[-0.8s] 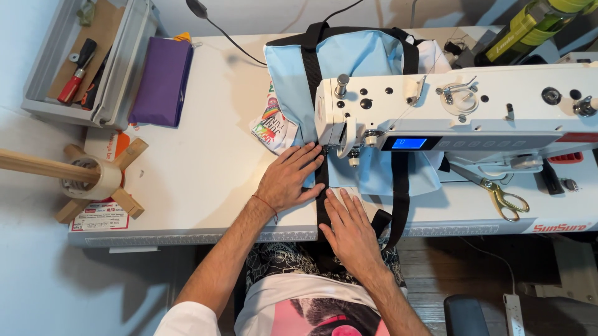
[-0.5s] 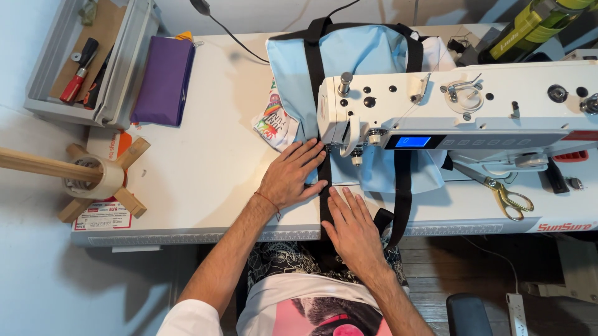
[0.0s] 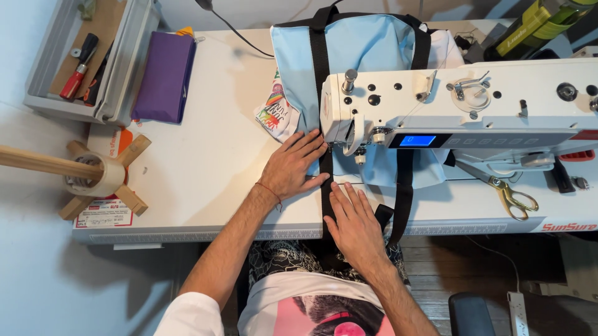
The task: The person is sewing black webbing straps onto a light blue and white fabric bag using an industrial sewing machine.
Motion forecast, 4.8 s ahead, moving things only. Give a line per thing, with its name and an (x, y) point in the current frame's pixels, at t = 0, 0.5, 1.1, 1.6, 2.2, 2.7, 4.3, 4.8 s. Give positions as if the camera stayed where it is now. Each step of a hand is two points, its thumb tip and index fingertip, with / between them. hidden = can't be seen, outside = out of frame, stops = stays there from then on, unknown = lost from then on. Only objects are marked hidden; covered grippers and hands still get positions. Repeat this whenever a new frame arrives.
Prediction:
light blue and white fabric bag with black straps: (363, 87) (361, 79) (359, 72) (362, 65) (360, 64) (362, 64) stops
left hand: (327, 176)/(323, 144) (327, 169)/(320, 139) (329, 166)/(322, 133) (329, 165)/(321, 131) (329, 163)/(323, 127) (329, 162)/(321, 126) (332, 159)/(325, 119) (332, 156)/(326, 119)
right hand: (327, 219)/(334, 194) (327, 214)/(333, 189) (334, 218)/(340, 191) (454, 198)/(477, 176) (455, 194)/(491, 166) (456, 196)/(477, 174) unknown

